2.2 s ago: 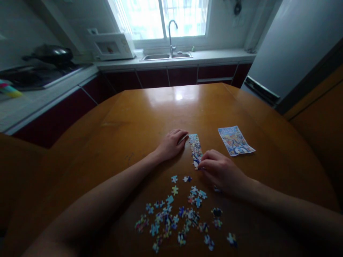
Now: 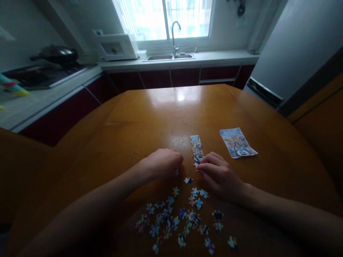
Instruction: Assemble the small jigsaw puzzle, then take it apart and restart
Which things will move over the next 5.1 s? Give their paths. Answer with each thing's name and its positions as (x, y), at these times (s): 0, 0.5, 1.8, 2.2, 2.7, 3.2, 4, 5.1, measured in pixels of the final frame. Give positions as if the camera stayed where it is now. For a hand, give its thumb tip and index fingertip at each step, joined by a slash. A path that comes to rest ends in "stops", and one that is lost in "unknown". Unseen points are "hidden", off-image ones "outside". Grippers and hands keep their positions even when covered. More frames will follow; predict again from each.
light blue jigsaw piece: (177, 172) (180, 157) (187, 135) (189, 137) (190, 137) (190, 137) (190, 137) hidden
left hand: (175, 172)/(175, 172) (178, 154)/(182, 157) (187, 133)/(188, 133) (188, 135)/(189, 136) (189, 138)/(190, 139) (189, 138)/(191, 140) (182, 136)/(190, 137) (188, 139)/(193, 140)
right hand: (202, 171)/(196, 172) (202, 164)/(198, 166) (200, 138)/(196, 136) (197, 139)/(194, 138) stops

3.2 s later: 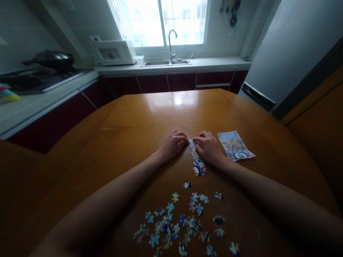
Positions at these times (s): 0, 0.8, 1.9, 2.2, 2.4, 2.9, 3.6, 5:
left hand: (188, 142)/(189, 144) (181, 140)/(189, 141) (186, 143)/(192, 144) (186, 143)/(192, 144) (185, 143)/(191, 143) stops

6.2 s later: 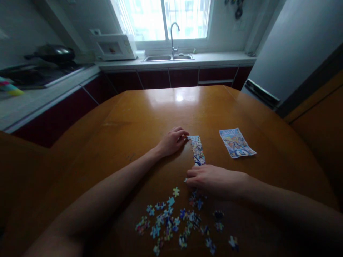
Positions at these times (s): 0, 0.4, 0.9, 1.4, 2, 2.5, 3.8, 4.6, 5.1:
blue and white jigsaw piece: hidden (192, 167) (195, 141) (191, 141) (190, 142) hidden (194, 139) (188, 138) hidden
left hand: (186, 137)/(189, 137) (183, 136)/(188, 135) (193, 146)/(193, 140) (192, 143)/(192, 140) (190, 141)/(189, 142) (190, 142)/(190, 143) (194, 145)/(196, 138) (189, 140)/(190, 135) (191, 141)/(190, 142)
right hand: (194, 190)/(194, 194) (194, 167)/(190, 171) (196, 141)/(194, 134) (201, 135)/(198, 134) (201, 139)/(195, 140) (199, 141)/(193, 142) (194, 139)/(192, 138) (201, 134)/(198, 135) (199, 139)/(194, 142)

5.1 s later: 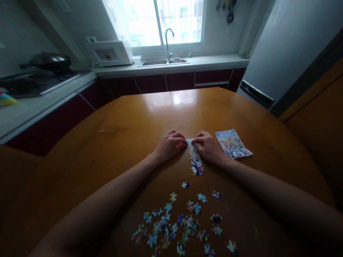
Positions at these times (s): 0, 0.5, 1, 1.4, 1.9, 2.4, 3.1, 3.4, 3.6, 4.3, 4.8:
blue and white jigsaw piece: hidden hidden hidden (186, 142) (186, 144) (182, 142) (185, 168) (187, 183) (188, 195) stops
left hand: (187, 145)/(187, 146) (188, 145)/(188, 146) (187, 144)/(188, 146) (186, 143)/(188, 141) (186, 145)/(187, 140) (186, 143)/(187, 138) (191, 192)/(197, 194) (196, 208)/(196, 206) (198, 181)/(193, 184) (183, 139)/(180, 144) (180, 135)/(178, 140)
right hand: (196, 142)/(191, 145) (195, 142)/(191, 145) (195, 142)/(191, 145) (195, 142)/(191, 145) (195, 142)/(191, 145) (196, 142)/(191, 144) (196, 142)/(192, 145) (196, 142)/(191, 145) (196, 142)/(192, 144) (198, 140)/(193, 138) (184, 161)/(180, 162)

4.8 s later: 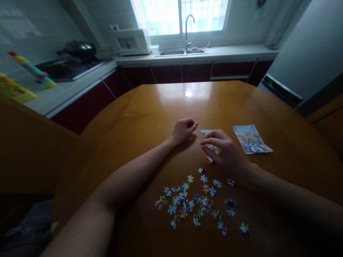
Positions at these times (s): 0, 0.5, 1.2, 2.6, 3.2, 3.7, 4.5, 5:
pale blue patterned jigsaw piece: (183, 196) (183, 196) (187, 177) (201, 133) (201, 133) (201, 132) hidden hidden
left hand: (198, 124)/(195, 129) (199, 126)/(196, 130) (199, 126)/(196, 130) (201, 132)/(202, 134) (200, 133)/(202, 135) (192, 129)/(200, 131) (193, 132)/(202, 134) (194, 132)/(203, 134)
right hand: (203, 147)/(200, 147) (186, 194)/(188, 198) (195, 182)/(186, 182) (215, 126)/(212, 127) (211, 132)/(207, 134) (212, 132)/(207, 133) (212, 134)/(202, 135) (212, 134)/(202, 135)

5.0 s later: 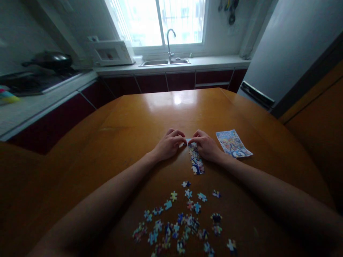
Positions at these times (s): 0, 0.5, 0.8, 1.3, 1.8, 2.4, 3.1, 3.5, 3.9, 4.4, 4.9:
turquoise jigsaw piece: (153, 237) (153, 237) (153, 237) (153, 237) (153, 237) (153, 237) (153, 237) (153, 237) (150, 242) (171, 168) (192, 141)
left hand: (178, 143)/(187, 144) (182, 144)/(187, 145) (184, 145)/(188, 146) (182, 142)/(187, 145) (181, 142)/(187, 145) (180, 141)/(184, 139) (182, 140)/(183, 140) (182, 140)/(182, 141) (182, 141)/(182, 143) (177, 136)/(182, 137) (192, 148)/(190, 144)
right hand: (196, 144)/(187, 145) (198, 144)/(188, 145) (199, 144)/(188, 145) (198, 144)/(188, 145) (197, 143)/(189, 146) (199, 136)/(192, 138) (196, 139)/(190, 139) (161, 237)/(165, 233) (154, 240)/(156, 235) (173, 168)/(168, 167) (191, 142)/(192, 141)

